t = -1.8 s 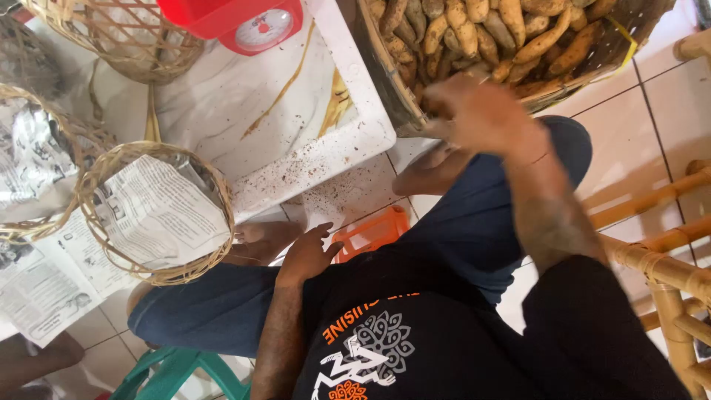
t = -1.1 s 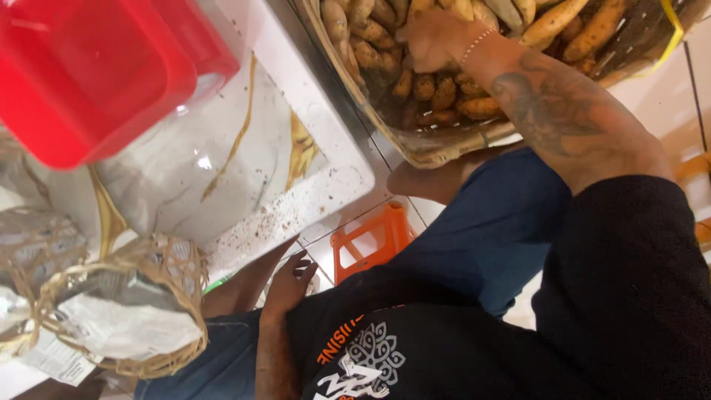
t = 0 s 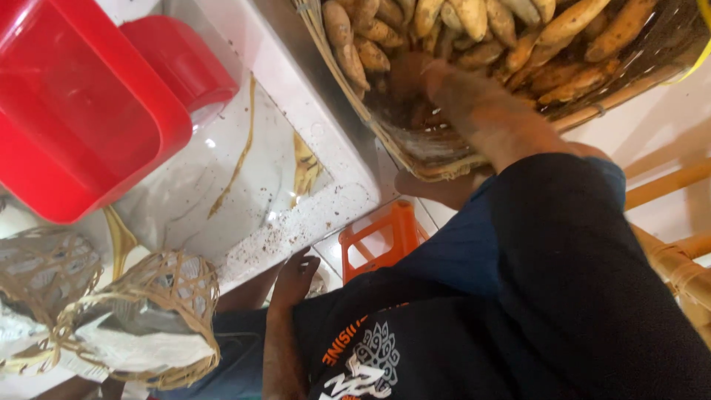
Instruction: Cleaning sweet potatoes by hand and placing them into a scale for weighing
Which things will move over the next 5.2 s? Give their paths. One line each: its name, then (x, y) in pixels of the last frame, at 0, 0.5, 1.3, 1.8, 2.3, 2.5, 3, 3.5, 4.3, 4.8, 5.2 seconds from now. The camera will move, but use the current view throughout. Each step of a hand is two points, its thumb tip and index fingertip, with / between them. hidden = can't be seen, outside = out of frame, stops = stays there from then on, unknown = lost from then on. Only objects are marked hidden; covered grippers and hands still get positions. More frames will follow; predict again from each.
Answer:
pale tan sweet potato: hidden (407, 76) (363, 295) (340, 304) (340, 336) (340, 300) (339, 303) (336, 312) (306, 375) (313, 358) (303, 358)
left hand: (318, 261)/(311, 249) (323, 267)/(312, 250) (376, 317)/(354, 253) (373, 288)/(339, 252) (360, 344)/(366, 320) (375, 301)/(357, 273) (359, 337)/(361, 310) (361, 287)/(339, 271) (353, 357)/(347, 339) (355, 342)/(352, 322) (346, 350)/(336, 343)
right hand: (393, 90)/(403, 87) (415, 91)/(406, 53) (382, 325)/(358, 260) (306, 333)/(296, 324) (348, 313)/(303, 307) (316, 306)/(308, 291) (365, 305)/(304, 264) (312, 337)/(309, 312) outside/(261, 396) (259, 396)/(248, 386) (251, 383)/(267, 384)

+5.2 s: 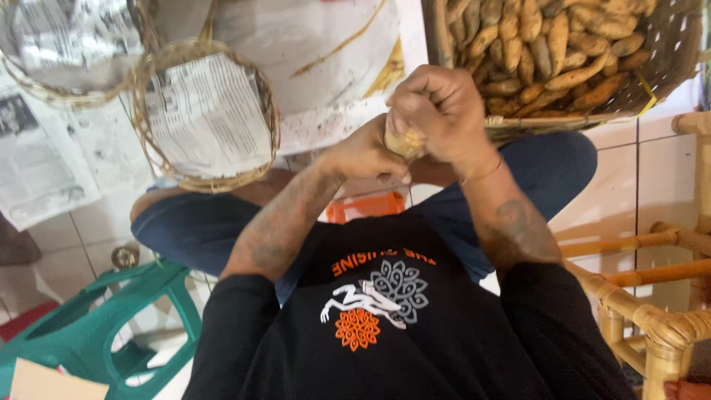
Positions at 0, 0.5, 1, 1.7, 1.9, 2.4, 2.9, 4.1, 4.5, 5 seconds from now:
pale tan sweet potato: (404, 137) (401, 143) (401, 134) (396, 135) (394, 121) (397, 138) (391, 134) (378, 129) (381, 128) (382, 119)
left hand: (411, 177)/(410, 162) (410, 183)/(409, 161) (413, 166)/(410, 155) (400, 181)/(410, 164) (412, 150)/(410, 125) (409, 159)/(403, 137) (410, 172)/(409, 154) (398, 155)/(395, 134) (397, 152)/(394, 139) (404, 140)/(394, 112)
right hand: (399, 97)/(397, 116) (392, 108)/(395, 121) (402, 93)/(400, 109) (448, 74)/(408, 68) (422, 102)/(400, 75) (408, 97)/(389, 87) (397, 86)/(383, 128) (378, 71)/(369, 75) (379, 64)/(368, 80) (387, 75)/(370, 65)

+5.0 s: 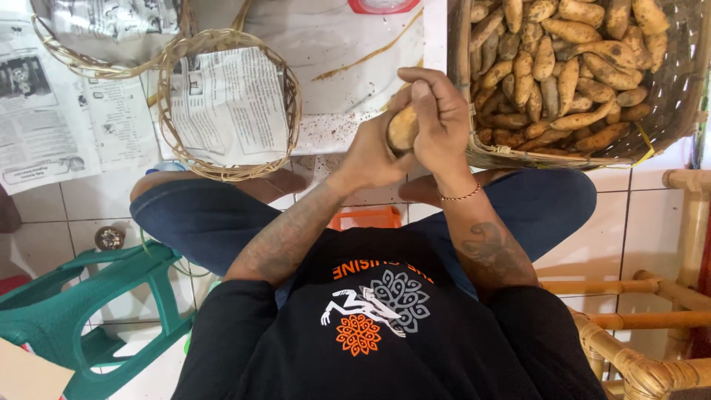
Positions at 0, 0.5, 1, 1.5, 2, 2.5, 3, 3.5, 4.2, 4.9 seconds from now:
pale tan sweet potato: (403, 129) (402, 143) (397, 129) (397, 126) (391, 114) (405, 128) (416, 148) (422, 117) (414, 160) (412, 143)
left hand: (420, 153)/(414, 125) (416, 174)/(413, 161) (410, 158)/(402, 146) (410, 158)/(405, 138) (403, 122)/(393, 90) (434, 138)/(431, 126) (442, 146)/(443, 155) (456, 127)/(448, 106) (439, 158)/(439, 175) (443, 146)/(440, 135)
right hand: (417, 87)/(401, 75) (424, 61)/(386, 103) (416, 70)/(391, 88) (426, 87)/(394, 86) (406, 136)/(412, 95) (389, 149)/(403, 120) (395, 139)/(411, 126) (418, 129)/(420, 114) (396, 135)/(408, 132) (405, 140)/(406, 124)

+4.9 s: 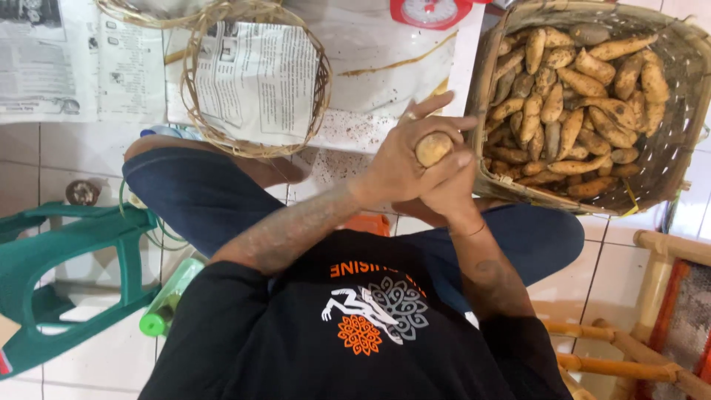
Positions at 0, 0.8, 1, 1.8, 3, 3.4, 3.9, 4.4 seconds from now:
pale tan sweet potato: (434, 150) (420, 150) (405, 123) (418, 140) (419, 143) (421, 141) (430, 128) (443, 137)
left hand: (469, 158)/(466, 147) (443, 178)/(446, 162) (432, 146)/(417, 112) (418, 157)/(415, 127) (430, 168)/(430, 113) (428, 170)/(431, 114) (420, 160)/(425, 105) (436, 162)/(445, 91)
right hand: (425, 146)/(429, 131) (397, 178)/(401, 158) (451, 144)/(443, 121) (422, 140)/(421, 111) (443, 112)/(422, 111) (450, 109)/(427, 113) (430, 121)/(430, 109) (478, 111)/(452, 104)

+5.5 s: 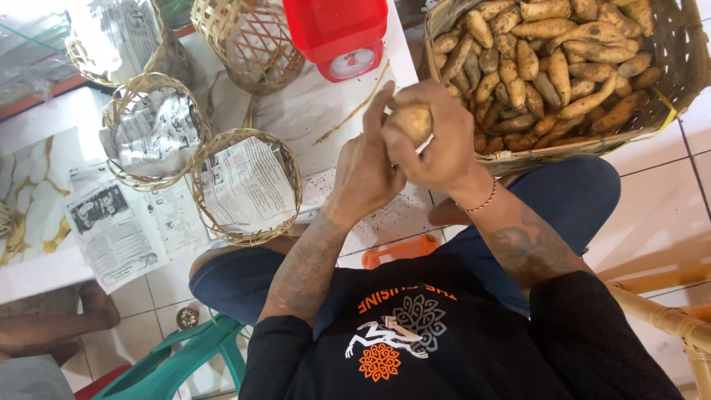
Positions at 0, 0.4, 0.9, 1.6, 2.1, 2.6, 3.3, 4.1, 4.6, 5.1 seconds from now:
pale tan sweet potato: (410, 124) (408, 140) (411, 147) (390, 145) (404, 147) (398, 155) (390, 136) (396, 148) (397, 147) (396, 157)
left hand: (406, 153)/(386, 91) (411, 157)/(393, 89) (415, 179)/(418, 146) (394, 157)/(383, 141) (392, 143)/(413, 131) (405, 160)/(421, 150) (374, 137)/(405, 143) (375, 143)/(401, 138) (373, 138)/(399, 151) (372, 138)/(402, 150)
right hand: (388, 126)/(395, 94) (428, 101)/(404, 104) (385, 153)/(386, 143) (398, 121)/(385, 124) (435, 93)/(408, 115) (408, 118)/(393, 141) (386, 134)/(383, 122) (384, 140)/(382, 127) (410, 111)/(391, 105) (383, 144)/(383, 132)

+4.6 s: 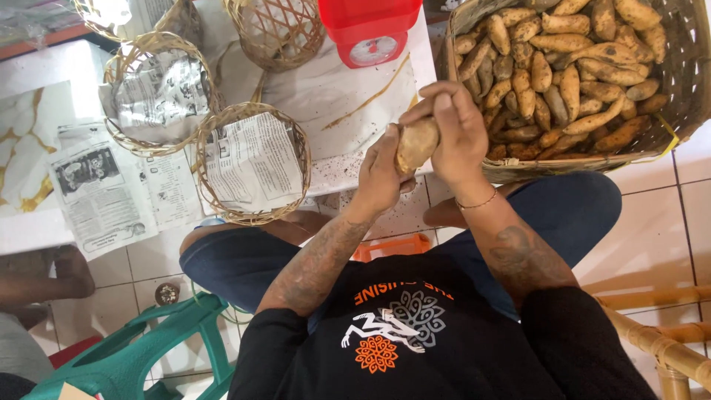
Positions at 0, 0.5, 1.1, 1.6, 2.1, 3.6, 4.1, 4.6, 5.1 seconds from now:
pale tan sweet potato: (417, 144) (414, 154) (411, 151) (413, 147) (413, 138) (429, 115) (397, 124) outside outside
left hand: (392, 132)/(415, 149) (390, 132)/(418, 148) (387, 126)/(410, 154) (414, 170)/(411, 128) (413, 156)/(402, 100) (436, 140)/(413, 96) (387, 149)/(382, 122) (389, 220)/(386, 205) (390, 219)/(388, 200)
right hand: (438, 109)/(419, 101) (408, 139)/(408, 127) (402, 150)/(399, 127) (412, 143)/(409, 119) (436, 111)/(419, 103) (474, 91)/(458, 79) (404, 127)/(404, 98) outside outside

